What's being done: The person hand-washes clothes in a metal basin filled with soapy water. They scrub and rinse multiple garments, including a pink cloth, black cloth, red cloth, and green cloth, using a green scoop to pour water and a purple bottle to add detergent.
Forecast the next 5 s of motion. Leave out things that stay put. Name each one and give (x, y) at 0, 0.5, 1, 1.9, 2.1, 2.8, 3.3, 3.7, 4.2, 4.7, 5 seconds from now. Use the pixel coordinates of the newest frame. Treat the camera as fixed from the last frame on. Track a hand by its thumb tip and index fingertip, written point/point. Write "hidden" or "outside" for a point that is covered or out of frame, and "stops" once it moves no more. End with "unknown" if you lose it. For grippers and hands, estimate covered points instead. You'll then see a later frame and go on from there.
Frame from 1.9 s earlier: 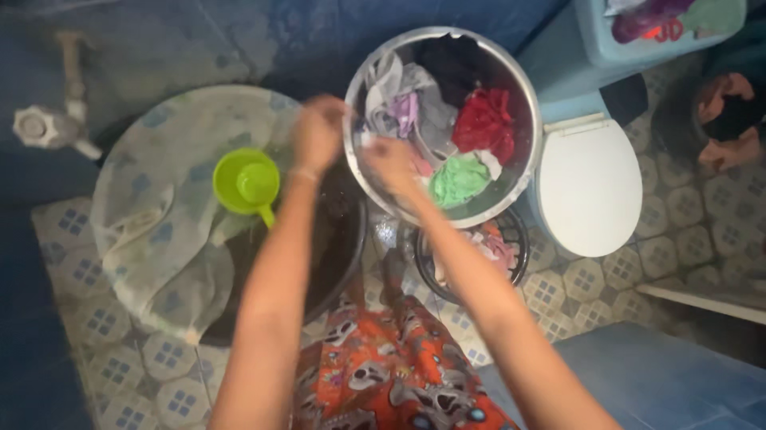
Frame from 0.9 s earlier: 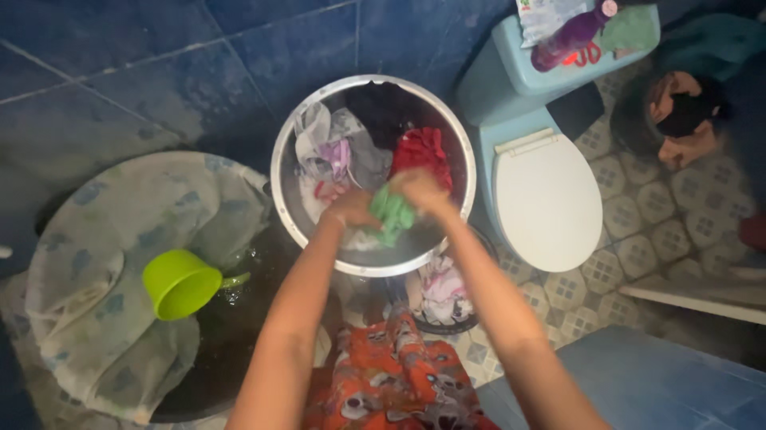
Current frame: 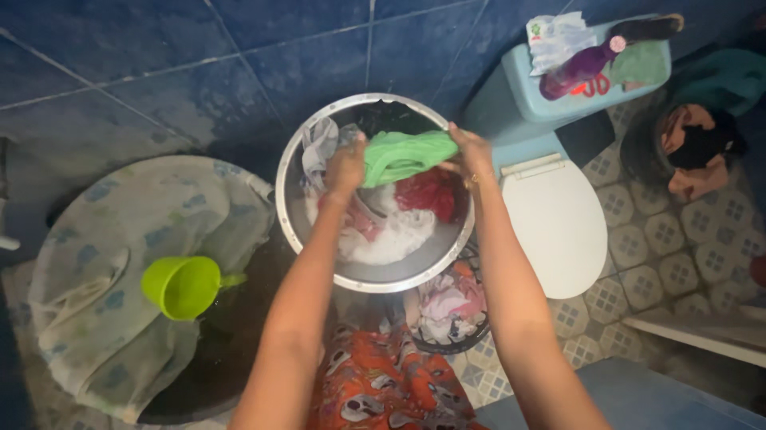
light green cloth: (407, 155) (403, 143) (413, 139) (399, 205) (409, 223) (410, 175) (412, 152) (426, 159) (380, 169) (406, 151) (345, 172)
left hand: (364, 139)/(353, 137) (402, 171)/(389, 151) (416, 113)/(413, 93) (374, 208)/(372, 213) (387, 266)/(390, 253) (388, 146)/(406, 152) (405, 150)/(421, 153) (424, 128)/(428, 121) (355, 131)/(371, 132) (389, 102)/(385, 112) (302, 144)/(334, 137)
right hand: (447, 128)/(444, 132) (425, 116)/(415, 115) (456, 126)/(437, 116) (434, 199)/(439, 198) (409, 265)/(402, 252) (418, 179)/(421, 173) (406, 165)/(411, 155) (449, 133)/(458, 110) (386, 154)/(385, 155) (422, 129)/(408, 131) (363, 132)/(341, 133)

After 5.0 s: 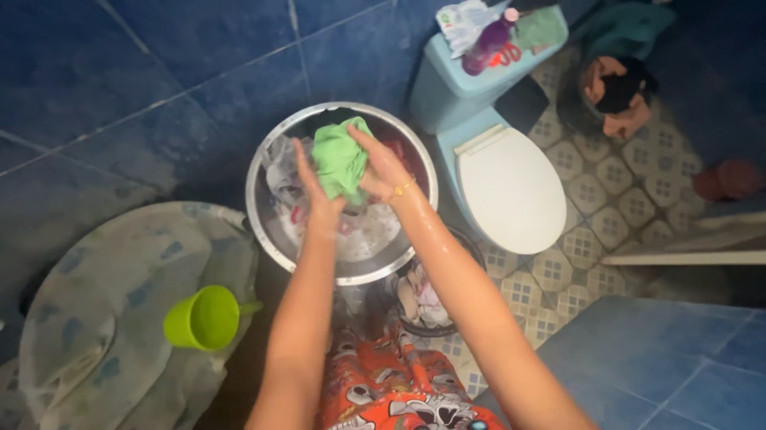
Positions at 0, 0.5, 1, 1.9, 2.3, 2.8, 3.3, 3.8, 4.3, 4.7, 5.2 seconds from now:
light green cloth: (340, 159) (352, 158) (348, 147) (448, 283) stops
red cloth: (394, 152) (394, 152) (394, 152) (414, 158) (414, 147) (400, 224) (411, 227) (409, 135) (409, 154) (387, 134) (397, 156)
left hand: (297, 146)/(327, 137) (382, 155)/(369, 131) (344, 100)/(359, 126) (394, 206)/(380, 175) (412, 194)/(403, 156) (392, 236)/(392, 237) (388, 260)/(386, 247) (384, 114)/(397, 115) (383, 147)/(394, 153) (365, 135)/(364, 128) (401, 157)/(398, 147)
right hand: (354, 126)/(333, 130) (367, 124)/(341, 120) (365, 116)/(351, 113) (404, 199)/(404, 183) (443, 154)/(442, 146) (415, 222)/(408, 221) (413, 250)/(401, 232) (445, 159)/(436, 154) (453, 113)/(447, 107) (430, 207)/(434, 204) (411, 155)/(411, 139)

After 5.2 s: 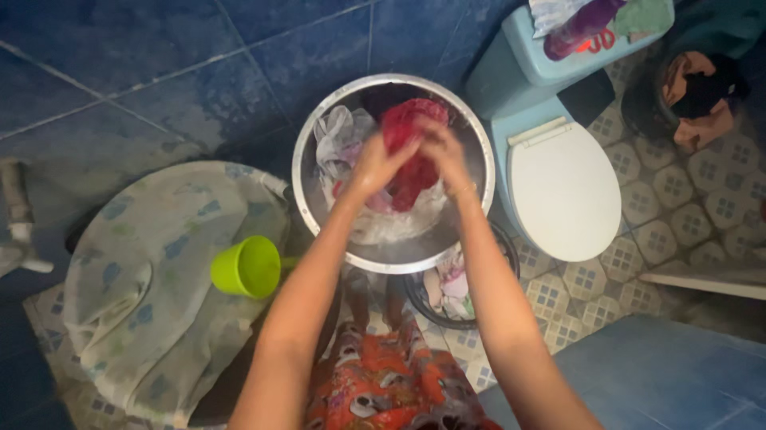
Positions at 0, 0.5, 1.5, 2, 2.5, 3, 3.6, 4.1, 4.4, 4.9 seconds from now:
red cloth: (413, 149) (406, 134) (398, 199) (401, 147) (417, 123) (406, 91) (504, 265) stops
white garment with blue-checked band: (423, 175) (423, 175) (423, 175) (423, 175) (423, 175) (423, 175) (423, 175) (424, 177) (413, 184) (386, 156)
left hand: (415, 147)/(411, 134) (402, 124)/(414, 126) (414, 204)/(416, 209) (354, 125)/(365, 120) (447, 131)/(433, 97) (395, 48)/(412, 73) (395, 111)/(395, 108) (389, 195)/(390, 164) (396, 204)/(402, 168) (401, 114)/(419, 113)
right hand: (425, 142)/(424, 123) (419, 128)/(418, 133) (418, 233)/(415, 203) (424, 154)/(425, 139) (447, 89)/(421, 88) (426, 71)/(406, 70) (451, 196)/(447, 182) (425, 211)/(419, 203) (440, 169)/(432, 163) (394, 124)/(402, 125)

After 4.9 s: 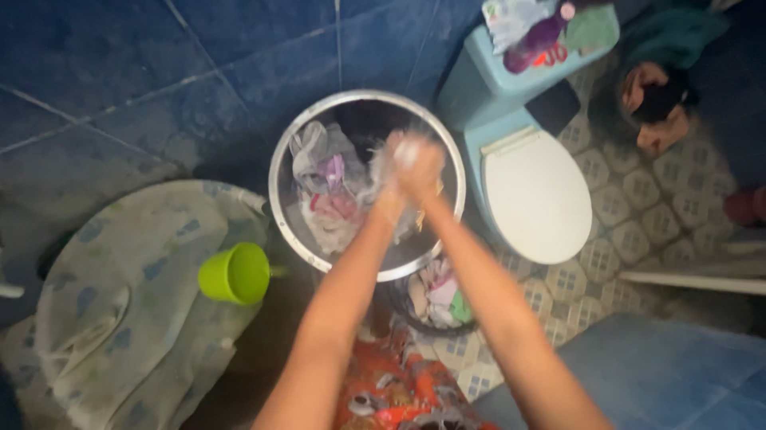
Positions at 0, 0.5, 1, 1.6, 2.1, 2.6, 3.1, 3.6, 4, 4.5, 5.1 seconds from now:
white garment with blue-checked band: (397, 161) (421, 140) (407, 138) (435, 133) (392, 148) (406, 153) (453, 139) (433, 150) (418, 131) (427, 98) (435, 186)
purple detergent bottle: (536, 41) (536, 41) (536, 41) (536, 41) (536, 41) (606, 34) (533, 78) (515, 92) (555, 69) stops
left hand: (402, 132)/(418, 132) (399, 108)/(394, 89) (401, 97)/(406, 110) (415, 107)/(433, 106) (374, 120)/(399, 115) (363, 147)/(388, 137) (414, 111)/(441, 97) (428, 118)/(429, 116) (391, 114)/(401, 119) (396, 93)/(422, 87) (406, 136)/(424, 141)
right hand: (395, 140)/(403, 141) (440, 130)/(432, 128) (425, 109)/(414, 116) (437, 94)/(438, 107) (521, 75)/(575, 67) (533, 73)/(570, 46) (489, 94)/(478, 68) (475, 98)/(467, 78) (514, 87)/(549, 72) (496, 92)/(504, 82) (410, 141)/(408, 150)

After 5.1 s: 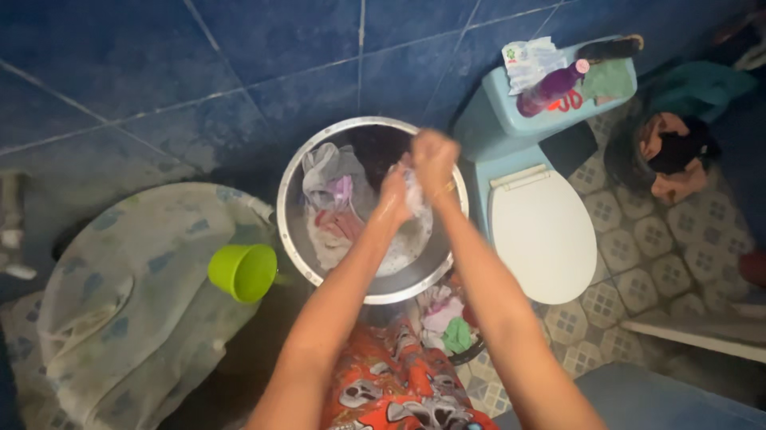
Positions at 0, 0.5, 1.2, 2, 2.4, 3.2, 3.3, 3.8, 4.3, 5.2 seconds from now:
white garment with blue-checked band: (414, 191) (410, 152) (388, 167) (400, 170) (411, 165) (417, 185) (414, 183) (402, 143) (466, 275) (438, 315)
left hand: (400, 147)/(419, 153) (378, 141)/(395, 132) (395, 141)/(407, 143) (389, 134)/(408, 134) (418, 135)/(422, 140) (413, 160)/(408, 155) (424, 173)/(414, 159) (373, 102)/(394, 124) (365, 231)/(373, 217) (352, 177)/(354, 176)
right hand: (401, 150)/(400, 159) (426, 107)/(424, 104) (386, 148)/(389, 150) (400, 140)/(406, 147) (421, 153)/(427, 135) (447, 164)/(413, 162) (441, 154)/(415, 154) (400, 127)/(386, 133) (441, 243)/(446, 244) (394, 177)/(391, 157)

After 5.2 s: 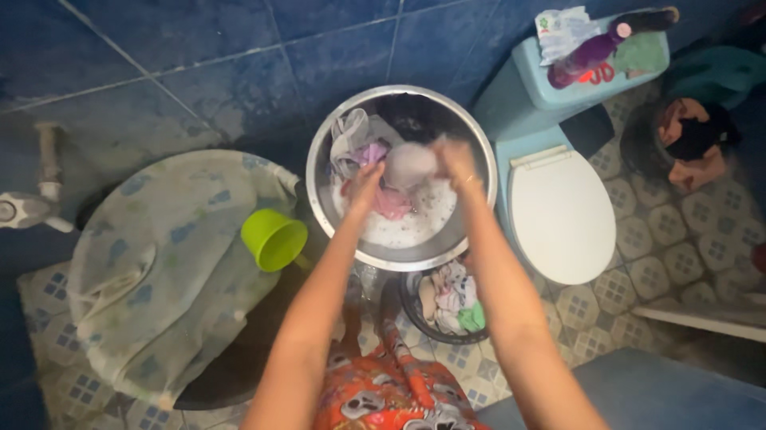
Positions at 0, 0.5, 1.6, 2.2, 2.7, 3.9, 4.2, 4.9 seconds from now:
pale grey padded bra: (409, 166) (467, 169) (479, 181) (501, 303) stops
pink cloth: (390, 203) (390, 203) (390, 203) (402, 236) (432, 205) (510, 201) (529, 215) (537, 216)
left hand: (383, 165)/(383, 164) (414, 141)/(437, 129) (485, 141)/(467, 134) (390, 232)/(385, 216) (446, 191)/(443, 187) (474, 180)/(470, 185) (491, 177)/(478, 169) (478, 154)/(476, 152)
right hand: (426, 167)/(424, 147) (498, 133)/(492, 130) (483, 149)/(472, 153) (462, 221)/(465, 212) (449, 192)/(442, 180) (504, 146)/(489, 156) (505, 181)/(500, 176) (517, 189)/(507, 174)

